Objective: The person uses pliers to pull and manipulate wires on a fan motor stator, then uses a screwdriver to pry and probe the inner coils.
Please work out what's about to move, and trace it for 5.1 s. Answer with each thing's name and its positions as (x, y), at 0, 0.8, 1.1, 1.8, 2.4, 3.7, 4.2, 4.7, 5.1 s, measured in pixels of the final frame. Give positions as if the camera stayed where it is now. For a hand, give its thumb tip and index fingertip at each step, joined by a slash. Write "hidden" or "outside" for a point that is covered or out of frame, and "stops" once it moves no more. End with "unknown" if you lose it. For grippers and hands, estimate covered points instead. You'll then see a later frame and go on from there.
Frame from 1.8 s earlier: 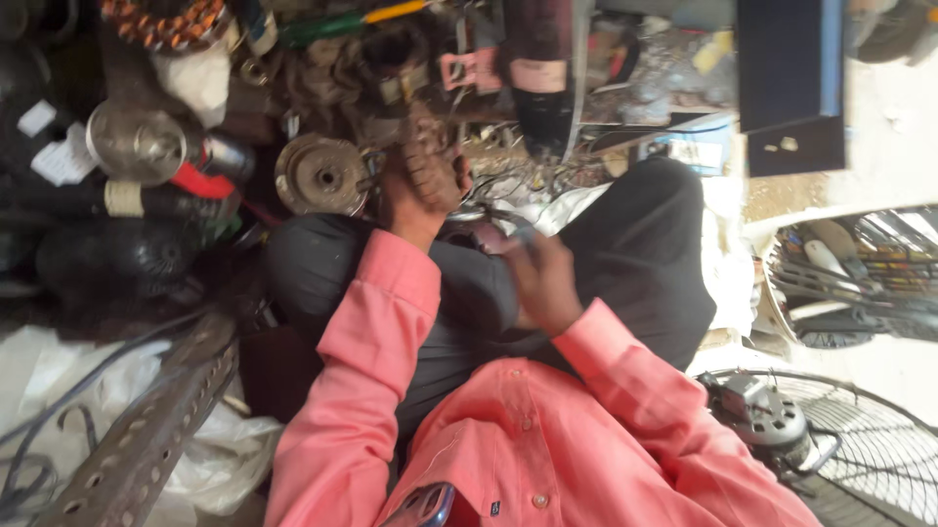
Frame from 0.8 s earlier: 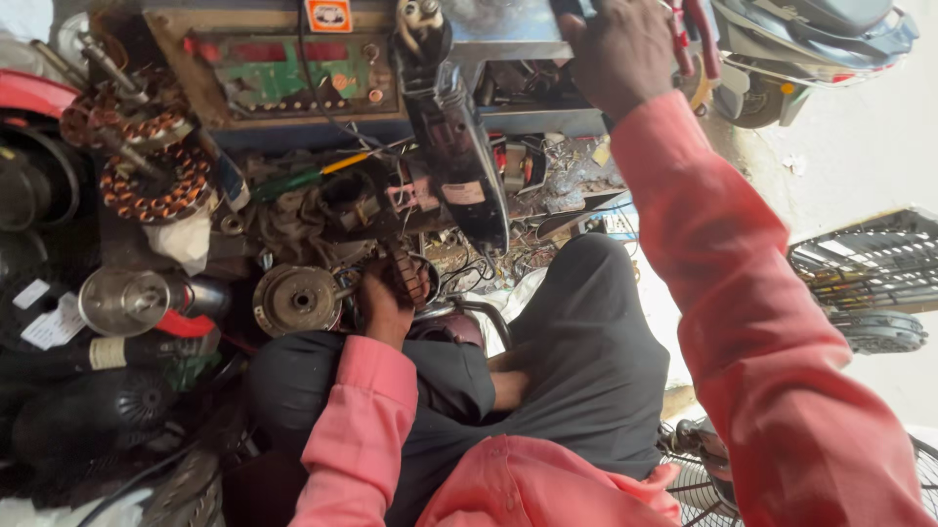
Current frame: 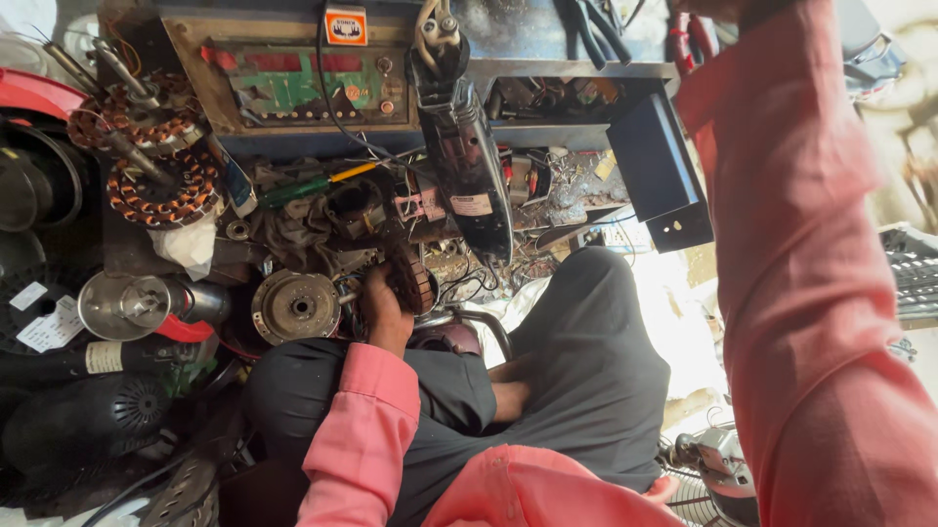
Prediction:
dark slim pliers with blue grip: hidden (741, 240) (644, 268) (647, 227) (648, 286) (482, 340) (475, 324) (479, 317) (468, 322)
left hand: (384, 265)/(391, 262) (382, 260)/(391, 252) (382, 258)/(394, 250) (388, 260)/(398, 255) (391, 255)/(403, 251) (435, 252)/(395, 236) (443, 254)/(405, 240) (443, 254)/(404, 239) (434, 262)/(396, 239)

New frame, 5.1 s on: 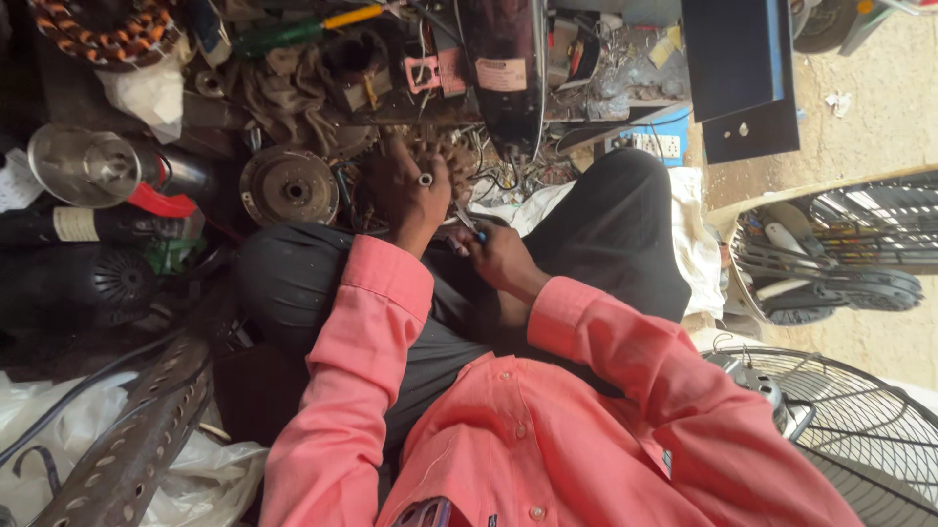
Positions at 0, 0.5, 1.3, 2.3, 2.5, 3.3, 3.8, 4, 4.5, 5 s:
dark slim pliers with blue grip: (472, 228) (480, 218) (469, 221) (464, 225) (465, 227) (464, 221) (461, 223) (463, 220) (477, 210) (466, 203)
right hand: (465, 237)/(469, 233) (480, 238)/(473, 238) (472, 236)/(474, 233) (457, 242)/(446, 239) (457, 241)/(444, 240) (444, 246)/(454, 238) (462, 240)/(470, 240) (471, 237)/(465, 239) (478, 235)/(471, 228) (474, 209)/(486, 211)

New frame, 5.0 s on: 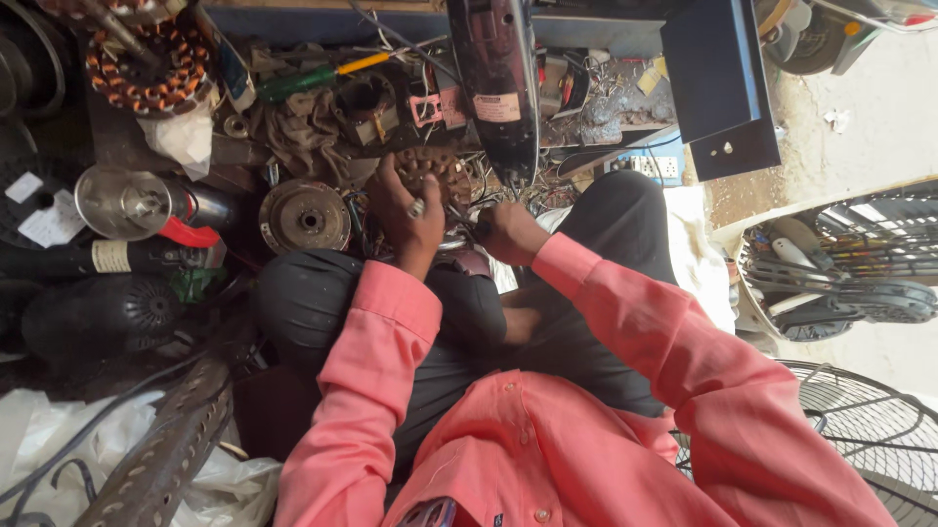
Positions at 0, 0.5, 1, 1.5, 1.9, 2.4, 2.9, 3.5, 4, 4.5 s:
dark slim pliers with blue grip: (467, 224) (471, 235) (463, 233) (459, 233) (466, 228) (466, 234) (465, 242) (477, 255) (469, 270) (484, 250)
left hand: (431, 180)/(390, 154) (432, 179)/(400, 147) (427, 174)/(395, 148) (428, 176)/(393, 152) (421, 175)/(389, 156) (429, 173)/(391, 151) (431, 174)/(388, 156) (418, 164)/(399, 153) (415, 166)/(412, 156) (402, 167)/(392, 158)
right hand: (476, 230)/(488, 232) (455, 255)/(465, 253) (468, 253)/(469, 258) (465, 242)/(479, 241) (470, 254)/(474, 212) (479, 254)/(474, 229) (479, 264)/(471, 239) (466, 248)/(476, 229) (480, 247)/(470, 229) (499, 258)/(497, 249)

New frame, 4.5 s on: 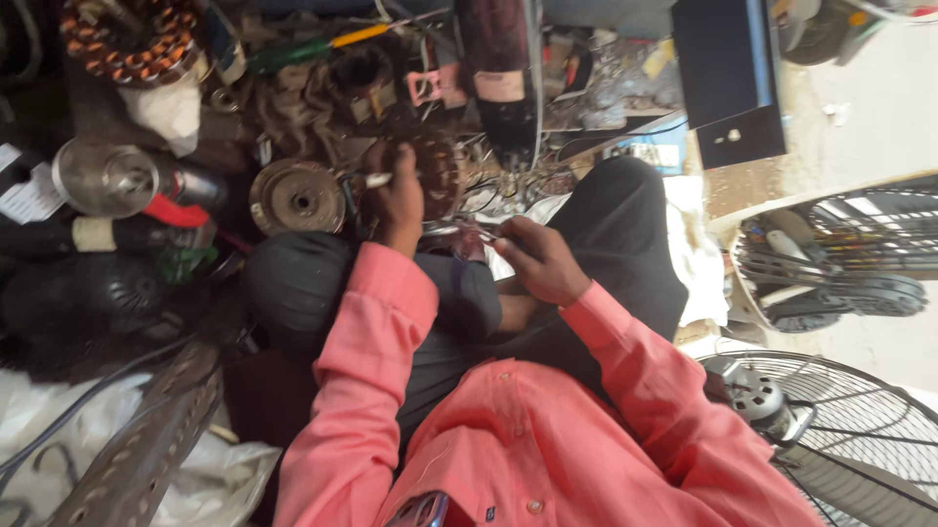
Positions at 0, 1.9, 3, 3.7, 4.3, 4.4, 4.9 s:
round slotted fan motor stator: (421, 174) (418, 170) (409, 167) (381, 172) (393, 180) (409, 187) (438, 199)
long-nose pliers with grey-blue handles: hidden hidden (464, 242) (445, 245) (450, 245) (448, 251) (458, 271)
left hand: (404, 149)/(394, 140) (392, 154)/(397, 138) (376, 151)/(409, 134) (342, 162)/(372, 129) (365, 153)/(400, 126) (389, 150)/(433, 138) (419, 155)/(464, 155)

